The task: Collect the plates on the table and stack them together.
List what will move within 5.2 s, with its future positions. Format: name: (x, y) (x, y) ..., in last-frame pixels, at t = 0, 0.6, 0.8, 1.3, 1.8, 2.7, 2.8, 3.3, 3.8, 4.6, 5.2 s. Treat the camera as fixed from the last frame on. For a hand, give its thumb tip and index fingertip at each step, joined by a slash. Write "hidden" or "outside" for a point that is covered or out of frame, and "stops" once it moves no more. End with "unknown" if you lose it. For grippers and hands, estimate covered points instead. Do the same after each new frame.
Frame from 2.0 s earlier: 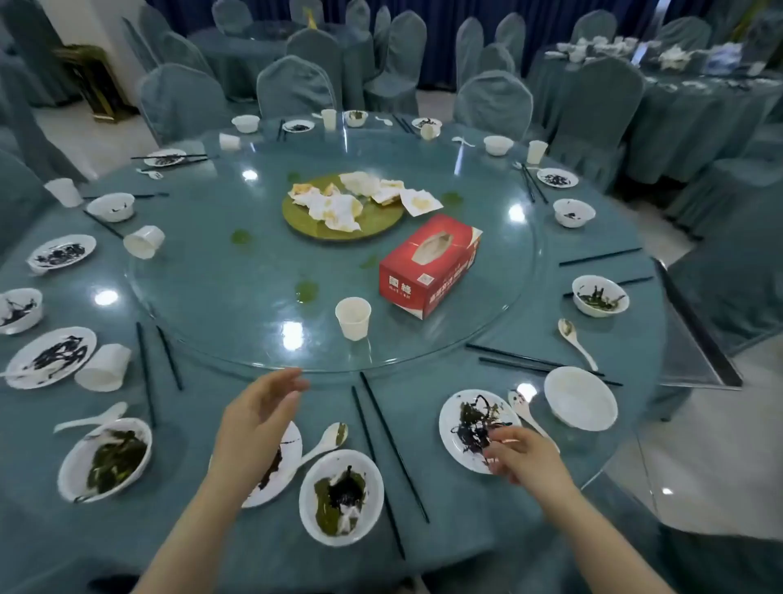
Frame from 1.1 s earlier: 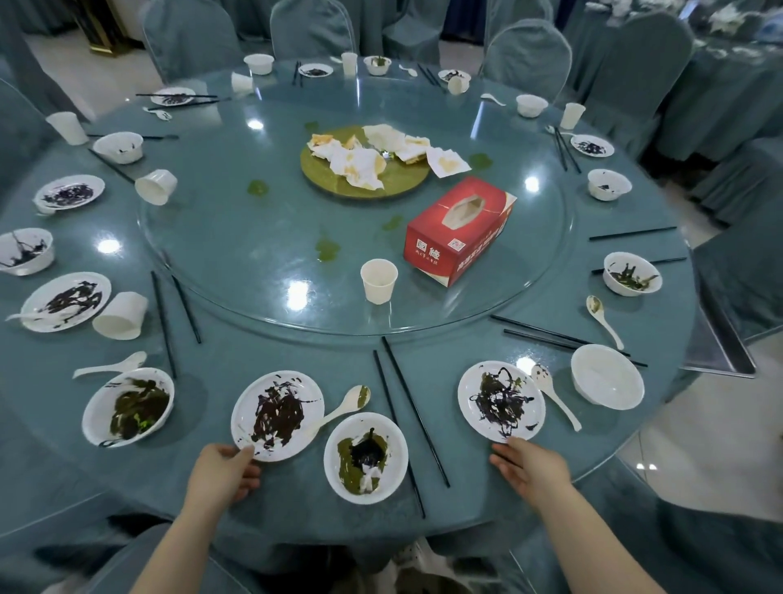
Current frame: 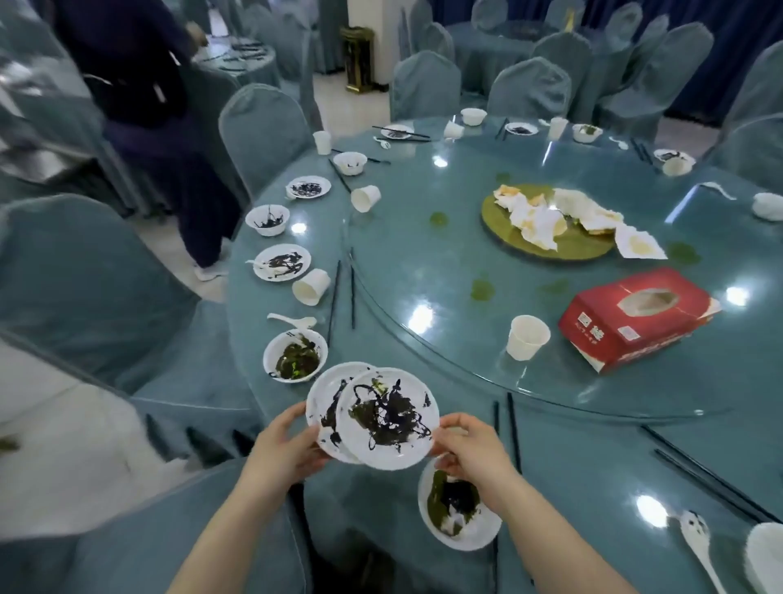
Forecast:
white plate with green sauce and dark squiggles: (387, 418) (200, 455) (61, 542) hidden hidden outside outside outside outside (168, 68) (251, 81)
left hand: (323, 421)/(322, 405) (163, 500)/(150, 471) outside/(0, 563) unknown
right hand: (433, 433)/(433, 431) (276, 447)/(269, 422) (175, 504)/(169, 472) outside unknown

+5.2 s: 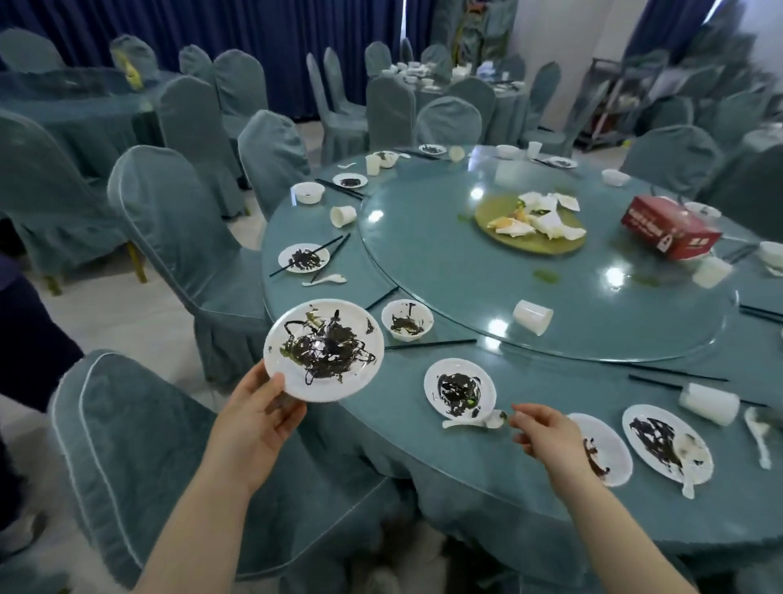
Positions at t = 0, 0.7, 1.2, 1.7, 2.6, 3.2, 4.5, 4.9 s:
white plate with green sauce and dark squiggles: (324, 350) (360, 323) hidden hidden hidden hidden hidden hidden
white plate with dark sauce and green speck: (460, 391) (463, 359) (451, 332) (498, 350) (555, 351) (547, 356) hidden hidden
white plate with brown streaks: (667, 443) (667, 443) (667, 443) (667, 443) (667, 443) (653, 415) outside outside
white soup spoon: (688, 459) (688, 459) (688, 459) (688, 459) (635, 420) (625, 429) hidden hidden
left hand: (284, 373)/(283, 354) (329, 331)/(326, 317) (415, 335)/(421, 326) (460, 347)/(466, 332) (528, 345)/(530, 333) (521, 353)/(524, 339) outside outside
right hand: (516, 416)/(512, 409) (495, 372)/(495, 377) (482, 362)/(488, 365) (555, 389)/(557, 385) (644, 461)/(642, 463) (670, 443)/(666, 446) (52, 446)/(54, 404) outside

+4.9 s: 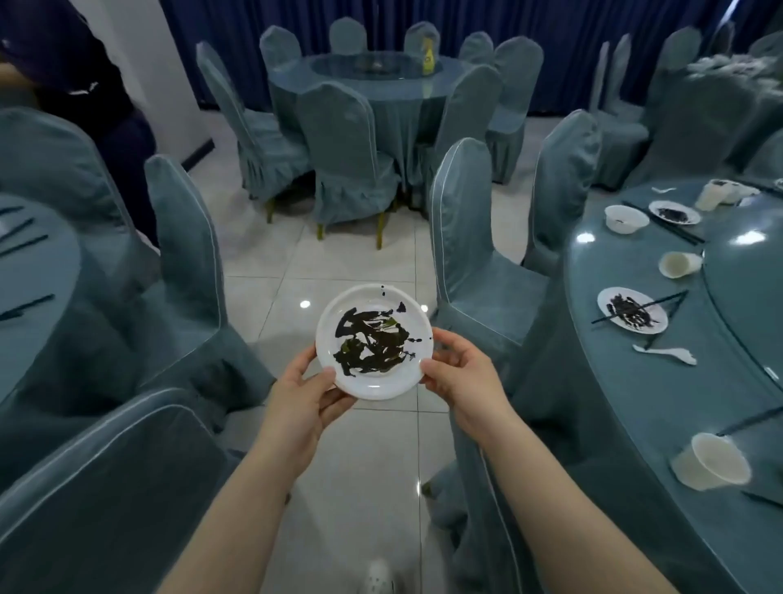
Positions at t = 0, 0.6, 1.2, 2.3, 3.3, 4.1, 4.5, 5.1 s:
white plate with brown streaks: (374, 340) (390, 230) (495, 194) (581, 200) hidden hidden hidden hidden
white plate with thick brown smears: (633, 310) (633, 310) (633, 310) (627, 307) (452, 110) (448, 83) (522, 67) (624, 85)
black chopstick: (639, 307) (639, 307) (641, 302) (655, 285) stops
left hand: (334, 369)/(325, 338) (359, 235)/(364, 223) (470, 185)/(479, 177) (561, 187)/(573, 182) (431, 100)/(439, 98) (432, 80)/(436, 74) (505, 63)/(510, 57) (605, 79)/(615, 76)
right hand: (418, 365)/(423, 333) (452, 253)/(447, 248) (585, 293)/(591, 294) (645, 313)/(657, 319) (465, 108)/(471, 96) (494, 70)/(489, 74) (561, 76)/(557, 78) (613, 123)/(615, 123)

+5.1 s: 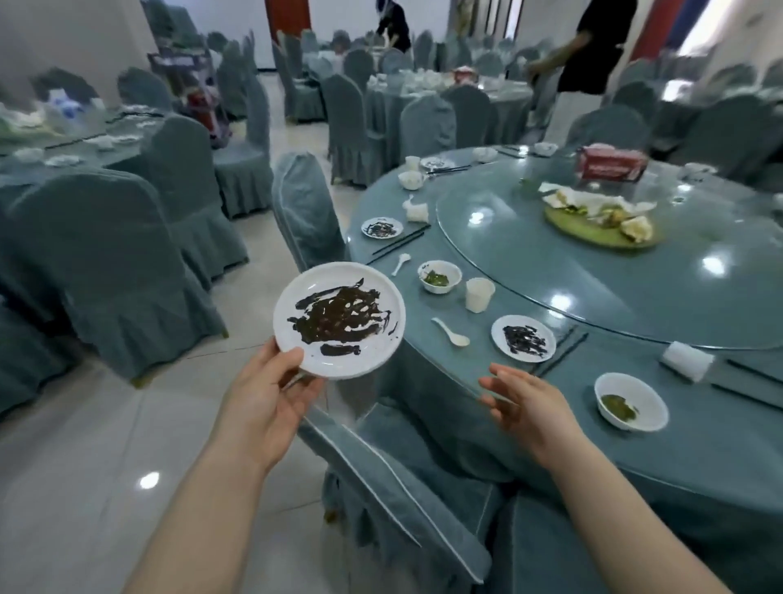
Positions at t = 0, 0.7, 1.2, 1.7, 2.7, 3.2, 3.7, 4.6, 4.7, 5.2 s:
white plate with thick brown smears: (339, 318) (397, 236) (379, 240) (313, 233) hidden hidden hidden hidden hidden hidden
white plate with black sauce: (524, 338) (526, 332) (521, 335) (391, 276) (333, 181) (321, 169) (282, 134) hidden hidden hidden
white plate with sauce rings and scraps: (382, 228) (382, 228) (382, 228) (382, 228) (382, 228) (383, 226) (335, 157) (294, 114) (302, 117) (347, 115)
left hand: (301, 351)/(301, 326) (369, 256)/(372, 245) (357, 258)/(361, 248) (302, 254)/(306, 240) (312, 174)/(316, 167) (305, 165)/(309, 162) (264, 129)/(270, 127) (279, 108)/(285, 110) (290, 113)/(294, 113) (337, 114)/(342, 112)
right hand: (495, 376)/(488, 373) (522, 351)/(520, 355) (519, 352)/(517, 354) (394, 295)/(389, 300) (343, 190)/(355, 186) (382, 235)/(376, 240) (336, 164)/(330, 168) (299, 122)/(300, 118) (306, 122)/(309, 118) (360, 127)/(360, 128)

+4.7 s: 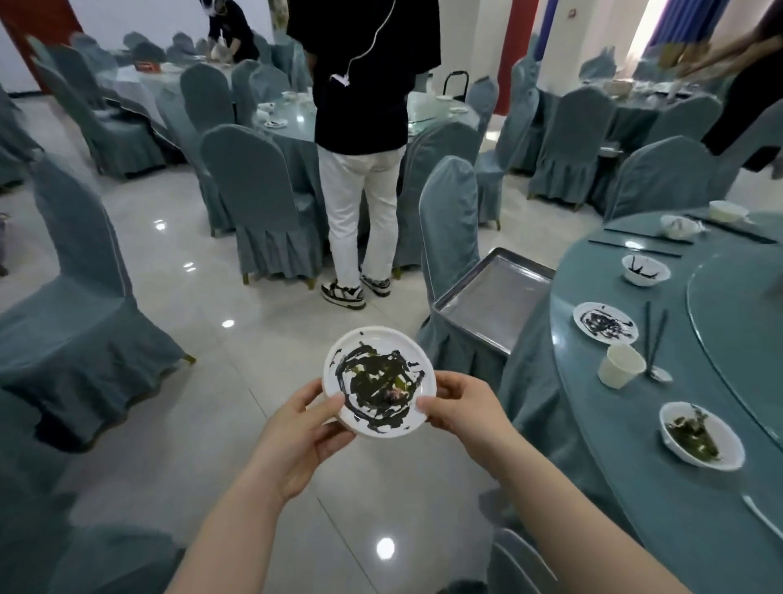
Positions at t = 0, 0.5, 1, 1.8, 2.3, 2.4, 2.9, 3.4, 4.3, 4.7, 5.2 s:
white plate with sauce rings and scraps: (379, 380) (424, 280) (488, 246) (565, 233) hidden hidden hidden hidden hidden hidden hidden
white plate with black splatter: (606, 323) (606, 323) (606, 323) (593, 266) (585, 275) (585, 280) (599, 282) stops
white bowl with black sauce: (645, 269) (645, 269) (645, 269) (645, 269) (645, 269) (645, 269) (643, 268) (631, 233) (656, 283) (671, 312) (639, 315)
white bowl with green sauce and leaves: (701, 436) (701, 436) (701, 436) (701, 436) (701, 436) (701, 436) (701, 436) (701, 436) (692, 434) (690, 475) (686, 372)
left hand: (347, 396)/(347, 378) (398, 284)/(404, 276) (467, 244)/(474, 239) (553, 234)/(558, 230) (568, 258)/(571, 261) (568, 263)/(573, 265) (580, 248)/(584, 253) (604, 220)/(607, 220) (636, 259)/(653, 273) (650, 287)/(664, 296) (621, 298)/(639, 298)
right hand: (416, 405)/(412, 383) (481, 312)/(476, 314) (570, 326)/(566, 333) (596, 276)/(591, 276) (586, 288)/(593, 279) (589, 291)/(597, 290) (646, 266)/(653, 284) (636, 240)/(639, 232) (663, 380)/(658, 389) (674, 447)/(671, 458) (678, 351)/(677, 350)

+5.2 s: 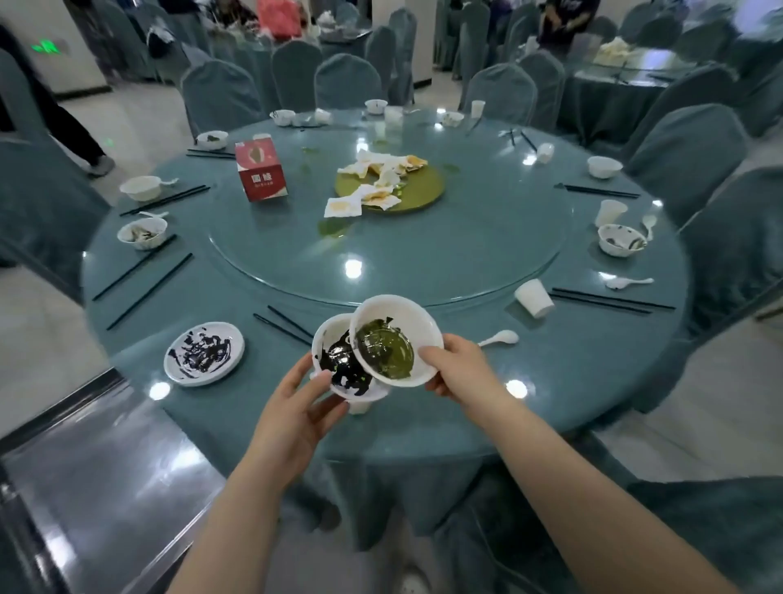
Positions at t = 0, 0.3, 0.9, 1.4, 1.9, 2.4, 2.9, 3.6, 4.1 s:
white bowl with black sauce: (346, 359) (386, 460) hidden hidden hidden hidden hidden hidden hidden
white bowl with green sauce and leaves: (395, 340) (395, 400) (510, 349) (609, 279) (683, 170) (684, 209) (611, 259) (621, 287) hidden
white bowl with green sauce and peas: (621, 240) (621, 240) (621, 240) (621, 240) (621, 240) (621, 240) (621, 240) (627, 229) (662, 218)
left hand: (333, 375)/(328, 350) (361, 427)/(381, 418) (537, 367)/(535, 347) (676, 282)/(668, 268) outside outside/(768, 198) (671, 248)/(660, 243) (683, 267)/(656, 276) (682, 215)/(672, 216)
right hand: (420, 352)/(416, 350) (425, 405)/(431, 395) (603, 348)/(591, 349) outside/(775, 277) outside outside (674, 246)/(673, 250) (650, 229)/(652, 226) (678, 212)/(670, 209)

